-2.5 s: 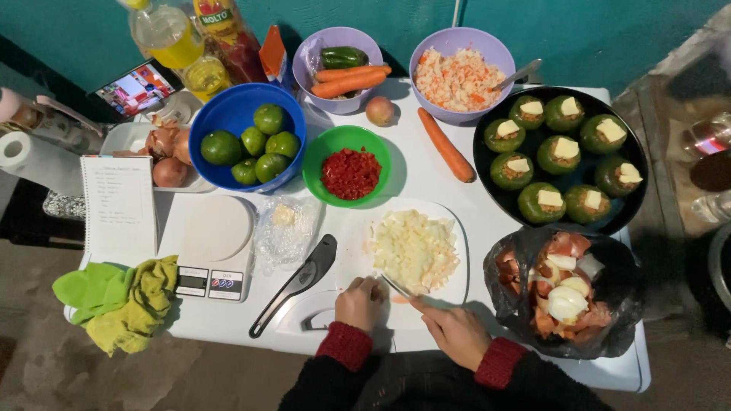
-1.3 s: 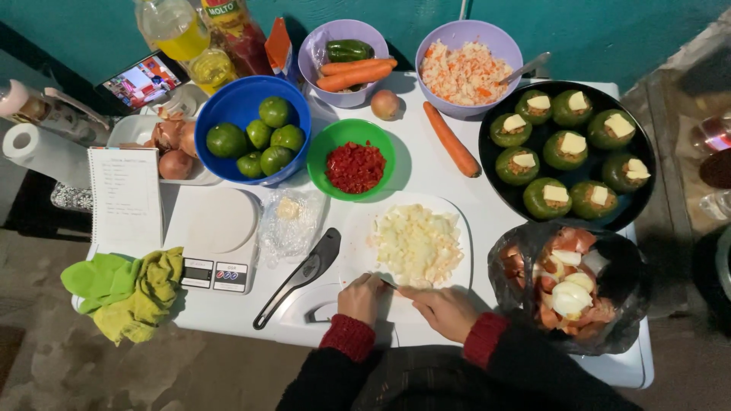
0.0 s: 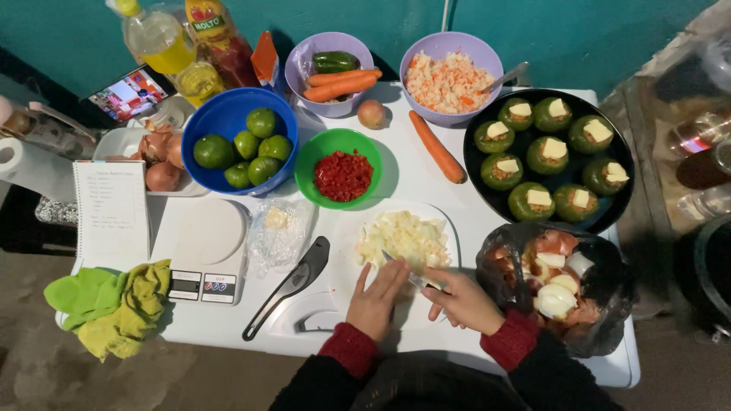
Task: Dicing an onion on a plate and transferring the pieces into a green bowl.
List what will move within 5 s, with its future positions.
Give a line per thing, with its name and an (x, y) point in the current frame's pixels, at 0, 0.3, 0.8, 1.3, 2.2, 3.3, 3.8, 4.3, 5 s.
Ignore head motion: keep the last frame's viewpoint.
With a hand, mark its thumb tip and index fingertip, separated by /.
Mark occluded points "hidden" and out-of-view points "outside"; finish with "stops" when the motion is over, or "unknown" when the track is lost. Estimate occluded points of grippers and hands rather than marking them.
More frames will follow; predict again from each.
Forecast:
small knife with black handle: (413, 275) (430, 277) (426, 271) (409, 275) (400, 277) (436, 187) (392, 174) (329, 282) (345, 244)
white plate: (395, 265) (395, 265) (395, 265) (395, 265) (395, 265) (336, 289) (307, 291) (352, 263) (346, 263)
green bowl: (338, 169) (338, 169) (338, 169) (338, 169) (338, 169) (338, 169) (349, 185) (374, 193) (374, 193)
pile of diced onion: (404, 243) (403, 247) (401, 245) (401, 245) (401, 245) (340, 263) (309, 262) (354, 236) (362, 217)
left hand: (385, 299)/(404, 263) (381, 284)/(393, 244) (376, 263)/(359, 236) (325, 264)/(366, 254) (343, 260)/(368, 253) (278, 351)/(271, 298) (260, 358)/(242, 310) (303, 311)/(283, 270) (300, 308)/(278, 270)
right hand: (425, 291)/(422, 269) (432, 286)/(439, 258) (438, 291)/(432, 265) (426, 295)/(414, 272) (420, 298)/(404, 272) (418, 215)/(426, 227) (386, 200)/(394, 188) (351, 306)/(339, 281) (358, 270)/(349, 247)

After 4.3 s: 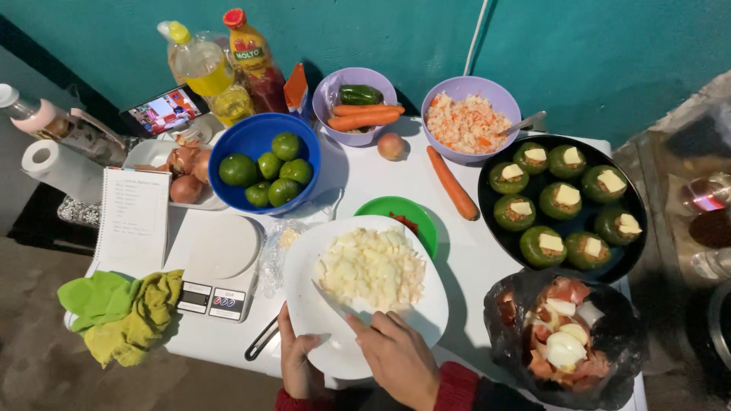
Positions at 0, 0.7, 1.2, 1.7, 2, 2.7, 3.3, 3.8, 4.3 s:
small knife with black handle: (343, 313) (360, 275) (326, 260) (342, 250) (348, 251) (347, 248) (439, 291) (430, 249) (427, 269)
pile of diced onion: (370, 268) (379, 250) (376, 252) (383, 253) (389, 253) (391, 251) (386, 257) (380, 255) (379, 255)
right hand: (363, 340)/(353, 313) (372, 304)/(364, 278) (325, 295)/(325, 266) (336, 280)/(344, 254) (348, 282)/(351, 252) (349, 282)/(355, 253) (465, 290)/(451, 283) (449, 251)/(440, 246) (453, 277)/(440, 264)

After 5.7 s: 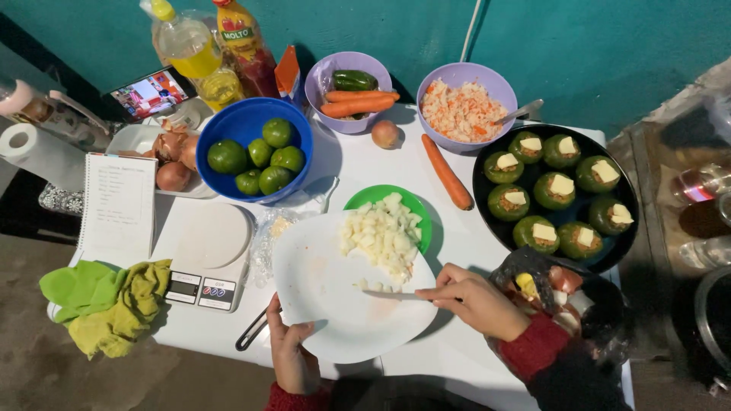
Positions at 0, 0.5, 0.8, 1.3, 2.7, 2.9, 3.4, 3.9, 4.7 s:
small knife with black handle: (409, 296) (411, 250) (419, 242) (389, 262) (374, 241) (369, 237) (384, 238) (354, 269) (343, 271)
white plate: (354, 287) (353, 290) (349, 291) (345, 302) (316, 270) stops
pile of diced onion: (382, 234) (382, 228) (380, 224) (384, 229) (397, 225) stops
left hand: (307, 324)/(284, 287) (304, 330)/(281, 289) (298, 329)/(276, 290) (281, 333)/(269, 296) (252, 301)/(246, 262) (259, 301)/(252, 262) (259, 298)/(253, 259) stops
right hand: (436, 307)/(415, 292) (431, 261)/(415, 249) (443, 254)/(429, 242) (407, 278)/(400, 258) (383, 273)/(375, 246) (378, 266)/(371, 242) (391, 267)/(387, 239) (372, 298)/(360, 274) (358, 303)/(347, 277)

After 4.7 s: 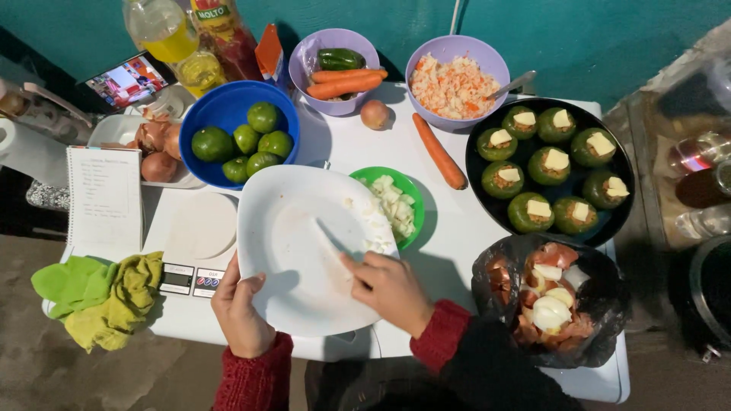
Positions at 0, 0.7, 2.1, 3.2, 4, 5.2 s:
small knife with black handle: (338, 250) (372, 218) (390, 235) (380, 225) (396, 226) (384, 244)
white plate: (316, 250) (313, 251) (301, 246) (294, 254) (281, 260) (312, 244)
left hand: (257, 280)/(247, 240) (249, 285)/(239, 243) (235, 286)/(222, 244) (233, 295)/(222, 255) (220, 300)/(208, 264) (256, 282)/(240, 240)
right hand: (355, 281)/(343, 256) (385, 247)/(376, 224) (405, 262)/(391, 241) (391, 247)/(381, 228) (410, 240)/(404, 230) (401, 275)/(391, 252)

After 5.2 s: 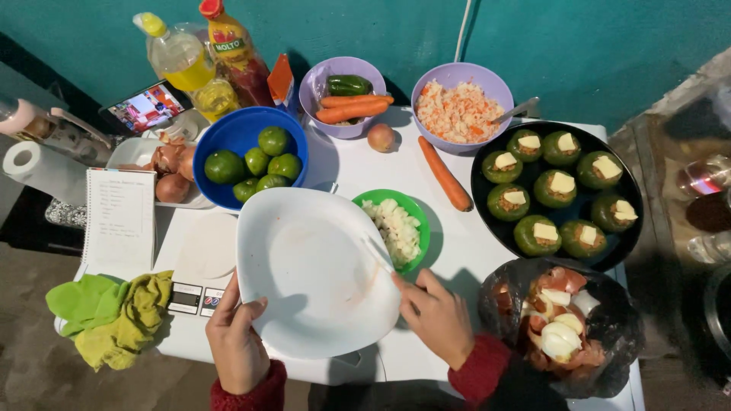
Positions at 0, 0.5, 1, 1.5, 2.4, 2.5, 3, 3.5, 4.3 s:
small knife with black handle: (387, 267) (385, 259) (409, 259) (413, 236) (374, 146) (374, 148) (383, 148) (570, 265) (604, 376)
white plate: (319, 273) (309, 276) (270, 284) (263, 308) (401, 305) (405, 303) (408, 278) (452, 305) (452, 305)
whole unpeeled onion: (380, 137) (380, 137) (380, 137) (380, 137) (373, 130) (370, 128) (391, 128) (531, 290) (512, 388)
left hand: (260, 304)/(246, 261) (249, 310)/(235, 270) (207, 324)/(194, 283) (193, 364)/(183, 327) (341, 343)/(339, 307) (348, 342)/(345, 306) (359, 307)/(349, 276) (387, 314)/(364, 279) (504, 399)/(475, 335)
right hand: (403, 299)/(394, 275) (403, 288)/(394, 266) (424, 288)/(415, 263) (410, 258)/(436, 229) (396, 145)/(372, 130) (389, 144)/(367, 134) (399, 156)/(395, 133) (511, 309)/(521, 261) (618, 406)/(584, 392)

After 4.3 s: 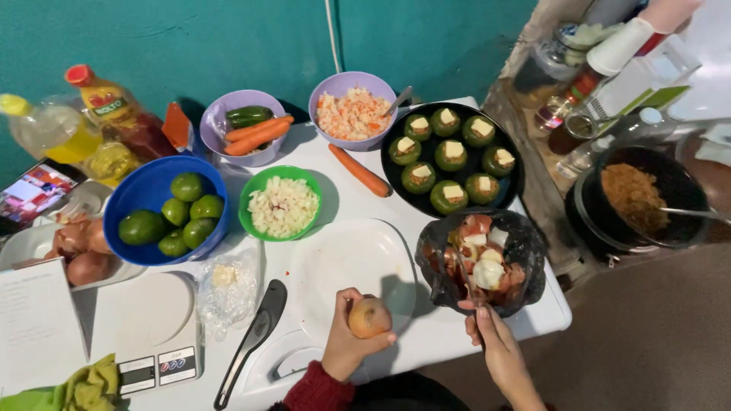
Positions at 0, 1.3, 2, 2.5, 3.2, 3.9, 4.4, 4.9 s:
small knife with black handle: (469, 291) (540, 239) (494, 257) (477, 266) (489, 263) (469, 274) (466, 279) (470, 284)
whole unpeeled onion: (369, 319) (464, 280) (492, 271) (491, 277) (470, 281) (465, 283) (459, 282) (458, 279)
left hand: (393, 338)/(363, 300) (469, 305)/(451, 271) (499, 296)/(472, 261) (500, 305)/(473, 267) (480, 300)/(450, 272) (456, 293)/(442, 273) (462, 293)/(435, 271) (448, 291)/(428, 267)
right hand: (483, 308)/(463, 311) (543, 260)/(550, 252) (505, 277)/(501, 280) (478, 313)/(492, 294) (498, 293)/(501, 282) (490, 306)/(489, 294) (488, 313)/(488, 301) (496, 312)/(489, 294)

